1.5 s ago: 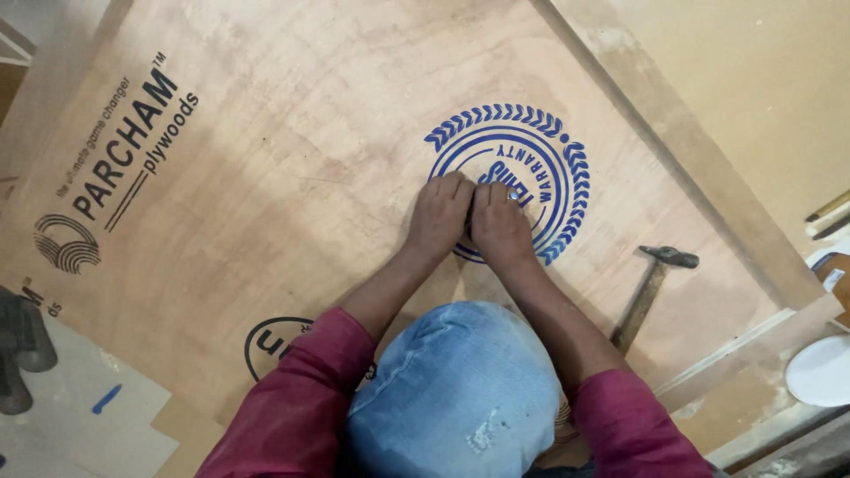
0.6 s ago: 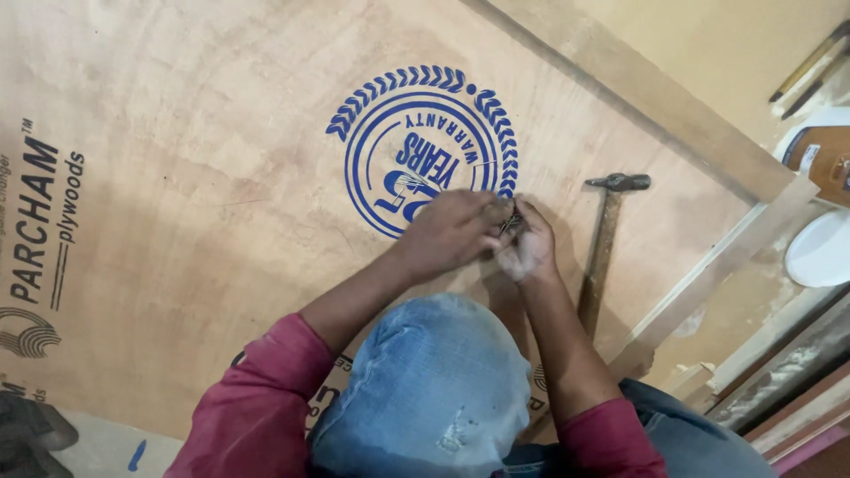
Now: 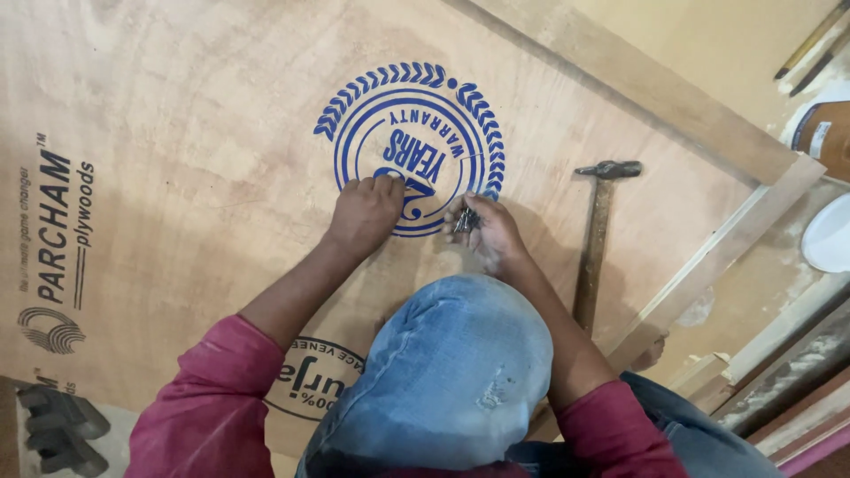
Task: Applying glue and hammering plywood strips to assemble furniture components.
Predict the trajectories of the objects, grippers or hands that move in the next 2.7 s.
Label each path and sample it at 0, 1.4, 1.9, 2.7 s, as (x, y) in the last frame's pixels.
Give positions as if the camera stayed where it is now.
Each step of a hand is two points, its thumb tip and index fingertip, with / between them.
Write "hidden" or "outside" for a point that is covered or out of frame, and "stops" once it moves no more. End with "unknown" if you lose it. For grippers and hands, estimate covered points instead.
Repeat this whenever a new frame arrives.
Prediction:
bunch of small nails: (466, 219) hidden (524, 228) (678, 297)
left hand: (389, 199)/(390, 193) (406, 203)/(411, 184) (476, 199)/(467, 194) (525, 244)/(543, 194)
right hand: (471, 189)/(459, 207) (468, 163)/(475, 164) (545, 215)/(529, 211) (690, 305)/(688, 300)

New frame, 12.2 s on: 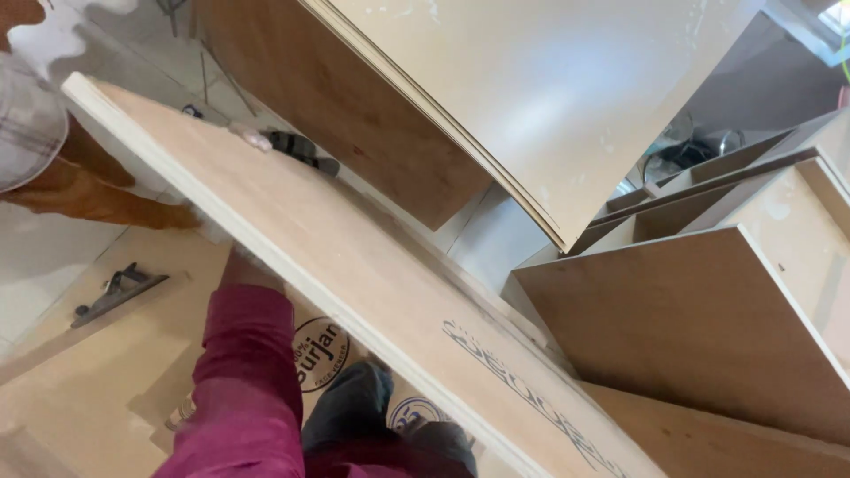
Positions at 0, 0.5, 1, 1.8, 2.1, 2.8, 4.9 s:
large Krishnam plywood sheet: (379, 285) (423, 362) (419, 446) (401, 416) (406, 419) outside (420, 359)
left hand: (207, 110)/(232, 101) (109, 153)/(148, 152) (56, 351)/(93, 336) (68, 416)/(80, 407) (61, 426)/(78, 418) outside (197, 405)/(174, 393)
right hand: outside outside/(760, 463) outside outside outside outside unknown

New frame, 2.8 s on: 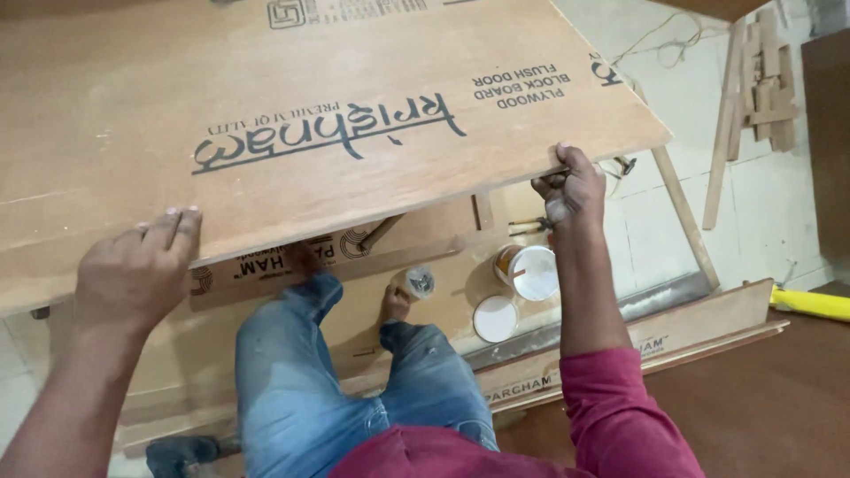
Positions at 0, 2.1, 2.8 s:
large Krishnam plywood sheet: (319, 93) (268, 24) (265, 64)
left hand: (185, 222)/(187, 205) (159, 264)/(127, 276) (114, 280)/(133, 283)

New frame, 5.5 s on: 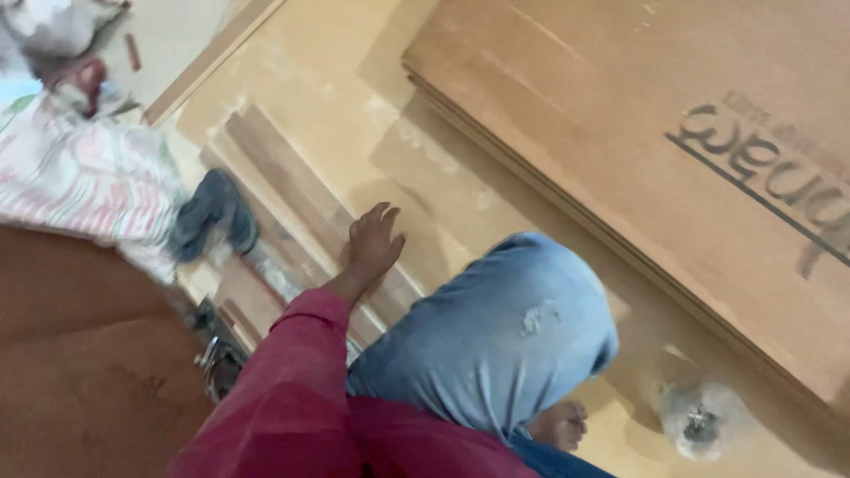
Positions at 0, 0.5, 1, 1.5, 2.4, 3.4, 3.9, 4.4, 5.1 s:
long plywood strip: (319, 226) (324, 222) (321, 225) (290, 177) (829, 181) outside outside outside outside
left hand: (401, 238)/(394, 211) (368, 241)/(325, 249) (365, 249)/(334, 271) (287, 169)/(279, 173) (724, 162)/(785, 122) (719, 160)/(747, 129) (766, 209)/(834, 170) (797, 243)/outside outside

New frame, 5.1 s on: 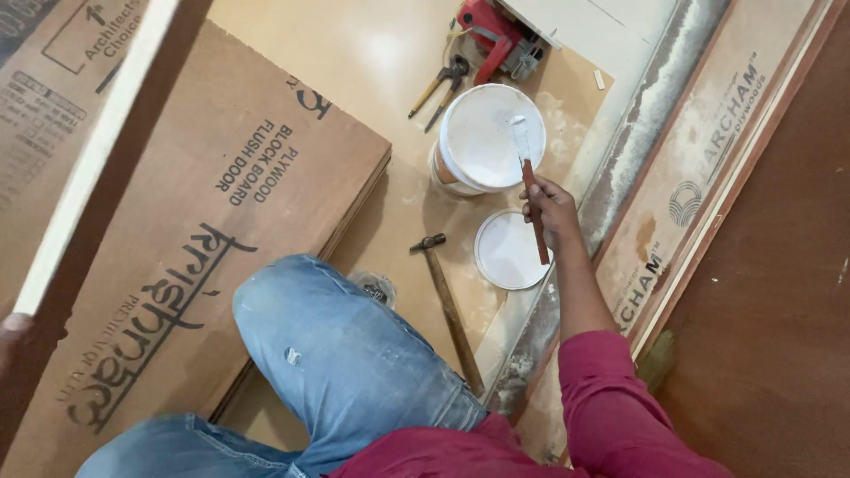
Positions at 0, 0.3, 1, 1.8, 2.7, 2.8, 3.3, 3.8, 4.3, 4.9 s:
long plywood strip: (73, 199) (84, 222) (123, 308) (127, 313) (120, 315) (122, 311) (129, 309) (127, 307) (124, 320) (128, 317)
thin wooden glue spreader: (531, 193) (519, 182) outside (323, 128) (325, 122) (317, 90) outside (338, 153) (324, 68) (272, 252)
right hand: (532, 184)/(525, 177) (525, 162)/(504, 161) (365, 47)/outside (342, 166)/(320, 117) (337, 158)/(320, 107) (346, 119)/(326, 65) outside (349, 180)/(344, 142) (352, 97)/(317, 49) (323, 255)/(272, 230)

